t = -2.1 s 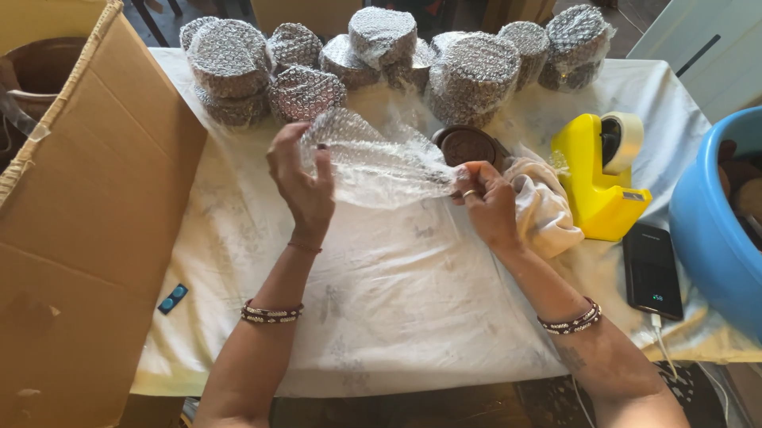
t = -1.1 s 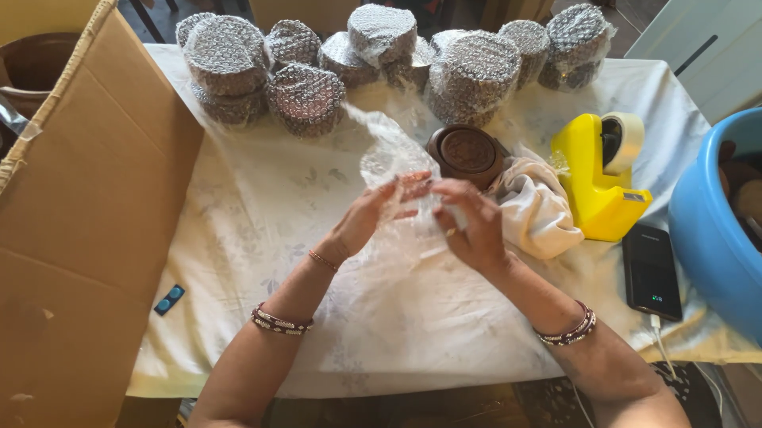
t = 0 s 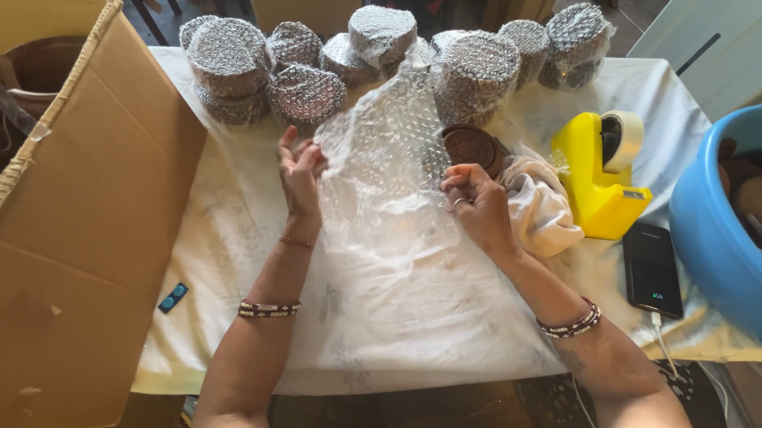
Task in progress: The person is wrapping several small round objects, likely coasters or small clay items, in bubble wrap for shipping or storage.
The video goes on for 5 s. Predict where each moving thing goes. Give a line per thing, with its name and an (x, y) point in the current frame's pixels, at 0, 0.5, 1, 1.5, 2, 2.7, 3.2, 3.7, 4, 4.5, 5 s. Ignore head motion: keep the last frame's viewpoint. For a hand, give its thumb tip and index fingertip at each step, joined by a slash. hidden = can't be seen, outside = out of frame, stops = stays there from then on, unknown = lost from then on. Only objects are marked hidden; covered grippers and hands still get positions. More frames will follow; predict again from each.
clear bubble wrap sheet: (383, 160) (388, 174) (375, 201) (373, 192) (384, 174) (378, 210) (384, 217) (386, 223) (381, 197) (380, 197) (369, 187)
left hand: (317, 147)/(297, 122) (399, 195)/(396, 175) (413, 246)/(406, 202) (381, 234)/(372, 178) (343, 188)/(323, 143) (344, 182)/(345, 165) (351, 172)/(340, 167) (370, 178)/(358, 153) (330, 165)/(318, 143) (334, 158)/(332, 150) (359, 200)/(357, 193)
right hand: (446, 190)/(444, 175) (445, 194)/(451, 173) (403, 239)/(400, 203) (414, 223)/(417, 192) (442, 190)/(447, 177) (428, 231)/(412, 216) (412, 232)/(412, 220) (417, 235)/(415, 224) (445, 190)/(441, 189) (455, 178)/(455, 176) (459, 181)/(461, 174)

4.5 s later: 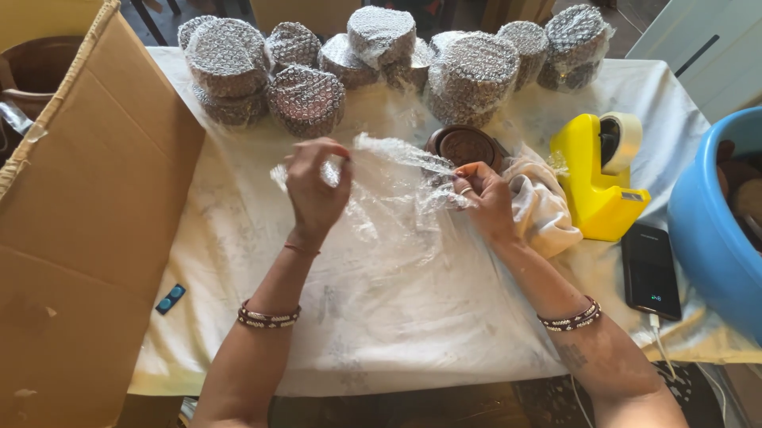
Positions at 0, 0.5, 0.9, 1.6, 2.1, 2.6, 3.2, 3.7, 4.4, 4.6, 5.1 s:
clear bubble wrap sheet: (381, 196) (370, 187) (350, 178) (344, 187) (351, 186) (348, 191) (339, 195) (342, 190) (353, 202) (361, 209) (374, 220)
left hand: (335, 157)/(334, 150) (360, 200)/(357, 193) (395, 198)/(385, 171) (397, 265)/(406, 201) (408, 249)/(405, 223) (398, 259)/(403, 203) (401, 258)/(402, 200) (401, 248)/(404, 195) (381, 186)/(381, 169) (398, 228)/(396, 193) (402, 225)/(399, 219)
right hand: (456, 178)/(456, 176) (460, 181)/(462, 174) (449, 191)/(453, 168) (407, 236)/(406, 212) (407, 249)/(411, 190) (414, 224)/(424, 214) (410, 220)/(414, 197) (409, 229)/(418, 220) (401, 261)/(413, 256) (422, 208)/(426, 199) (431, 215)/(426, 185)

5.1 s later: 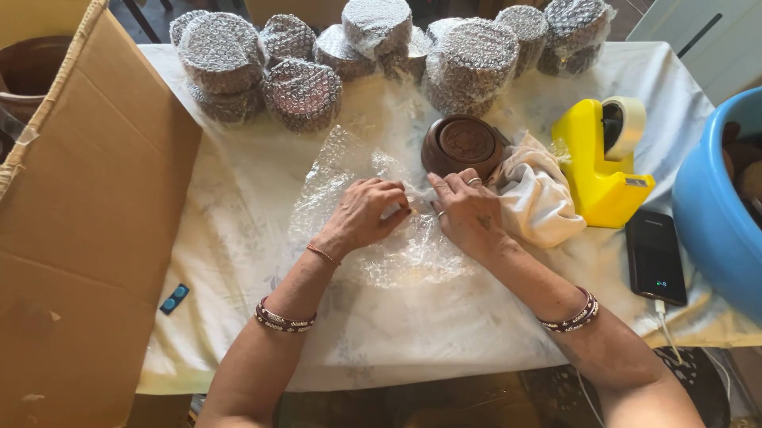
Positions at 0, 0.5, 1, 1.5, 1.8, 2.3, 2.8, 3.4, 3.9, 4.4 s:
clear bubble wrap sheet: (379, 212) (380, 212) (381, 205) (390, 203) (392, 203) (391, 205) (391, 204) (387, 208) (381, 207) (380, 208)
left hand: (407, 217)/(404, 210) (410, 202)/(410, 191) (412, 197)/(408, 192) (424, 229)/(411, 195) (426, 232)/(422, 187) (423, 234)/(418, 187) (418, 236)/(408, 178) (416, 203)/(406, 192) (411, 201)/(405, 197) (414, 202)/(409, 192)
right hand: (436, 205)/(431, 175) (437, 198)/(437, 195) (418, 204)/(427, 184) (458, 173)/(459, 172) (439, 182)/(446, 170) (443, 190)/(443, 183) (439, 194)/(437, 185) (433, 204)/(422, 187) (425, 201)/(428, 195) (424, 200)/(430, 194)

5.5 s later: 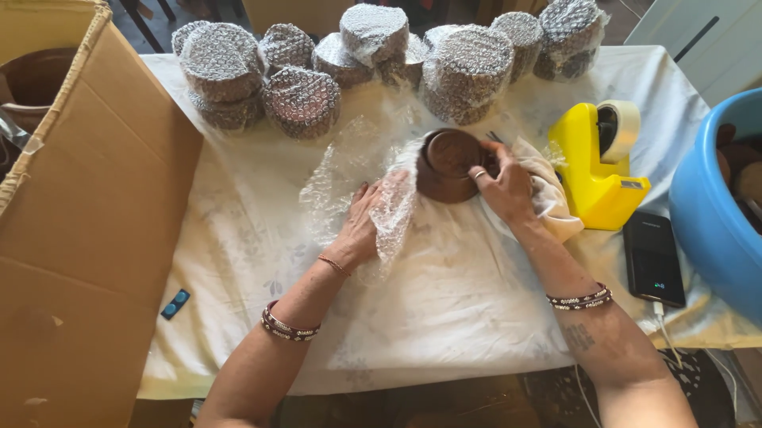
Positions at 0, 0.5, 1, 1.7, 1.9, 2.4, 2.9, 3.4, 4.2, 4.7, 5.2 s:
clear bubble wrap sheet: (363, 196) (352, 190) (352, 189) (339, 184) (348, 188) (384, 215) (392, 199) (394, 205) (394, 216) (400, 211) (408, 217)
round brown lidded clay pot: (451, 165) (431, 180) (431, 181) (444, 177) (462, 159) (444, 172) (474, 158) (431, 179) (405, 207) stops
left hand: (406, 217)/(407, 178) (397, 213)/(392, 178) (393, 217)/(389, 177) (371, 197)/(377, 167) (392, 187)/(380, 170) (442, 278)/(446, 222) (448, 250)/(451, 221) (453, 299)/(477, 281) (341, 161)/(315, 149) (347, 171)/(337, 154) (357, 168)/(349, 137)
right hand: (474, 167)/(486, 141) (451, 174)/(464, 161) (473, 155)/(474, 146) (459, 168)/(456, 151) (481, 155)/(481, 137) (469, 169)/(471, 142) (476, 161)/(508, 129) (442, 200)/(453, 155) (407, 239)/(409, 209) (406, 246)/(408, 207) (406, 249)/(408, 209)

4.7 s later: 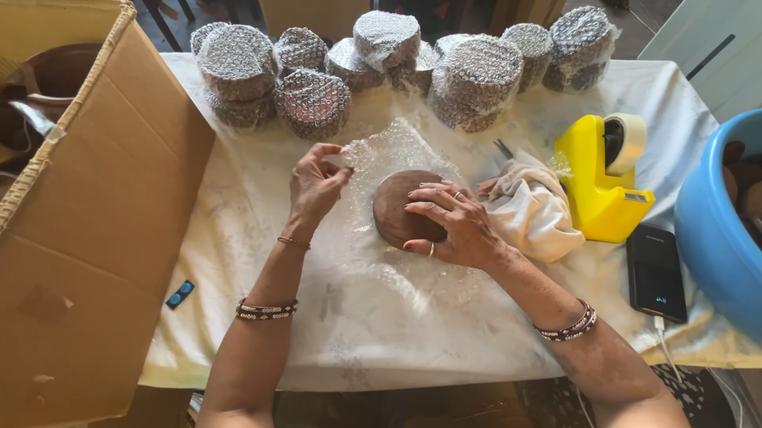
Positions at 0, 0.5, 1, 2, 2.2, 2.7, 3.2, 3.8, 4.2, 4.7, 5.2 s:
clear bubble wrap sheet: (402, 212) (410, 217) (412, 216) (393, 227) (390, 224) (396, 213) (398, 216) (399, 216) (397, 216) (394, 214) (391, 213)
left hand: (353, 172)/(345, 155) (363, 169)/(357, 139) (408, 158)/(391, 111) (405, 214)/(410, 199) (404, 212)/(410, 200) (404, 207)/(412, 199) (418, 205)/(404, 204) (408, 193)/(396, 209) (413, 213)/(390, 213) (355, 166)/(355, 149) (340, 223)/(324, 241)
right hand: (407, 246)/(411, 208) (407, 249)/(410, 210) (410, 247)/(413, 210) (421, 257)/(430, 224) (408, 340)/(395, 280) (428, 208)/(431, 200) (438, 199)/(447, 174) (439, 187)/(445, 180) (421, 190)/(426, 185) (416, 189)/(424, 176) (419, 187)/(422, 173)

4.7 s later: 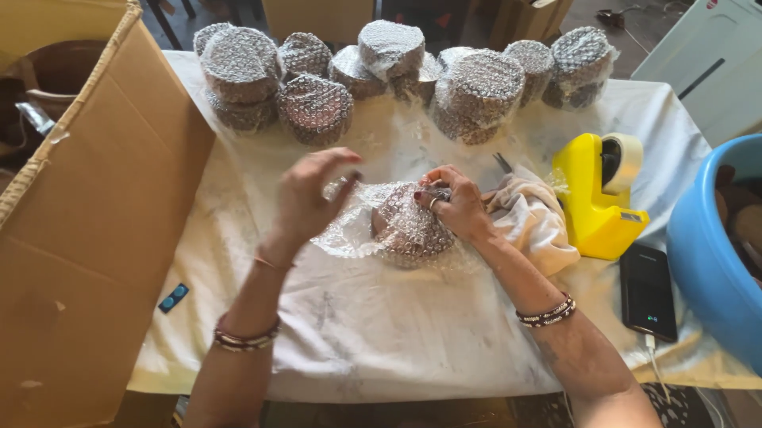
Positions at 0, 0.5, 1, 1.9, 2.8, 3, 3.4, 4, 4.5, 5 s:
clear bubble wrap sheet: (395, 222) (392, 220) (410, 217) (407, 214) (413, 214) (426, 215) (428, 217) (429, 215) (422, 215) (420, 215)
round brown lidded clay pot: (413, 226) (412, 223) (417, 222) (409, 221) (415, 215) (425, 216) (424, 218) (425, 216) (421, 217) (418, 217)
left hand: (359, 173)/(359, 156) (340, 229)/(322, 247) (406, 188)/(396, 200) (361, 175)/(326, 154) (426, 213)/(421, 211) (424, 215)/(421, 210) (422, 216)/(419, 211) (422, 215)/(419, 210) (423, 216)/(420, 211) (424, 217)/(426, 178)
right hand: (417, 197)/(425, 185) (420, 195)/(423, 182) (422, 195)/(426, 187) (438, 205)/(417, 197) (432, 181)/(430, 173) (475, 156)/(463, 171) (468, 208)/(468, 205) (476, 242)/(465, 236) (442, 200)/(444, 195) (428, 200)/(432, 191)

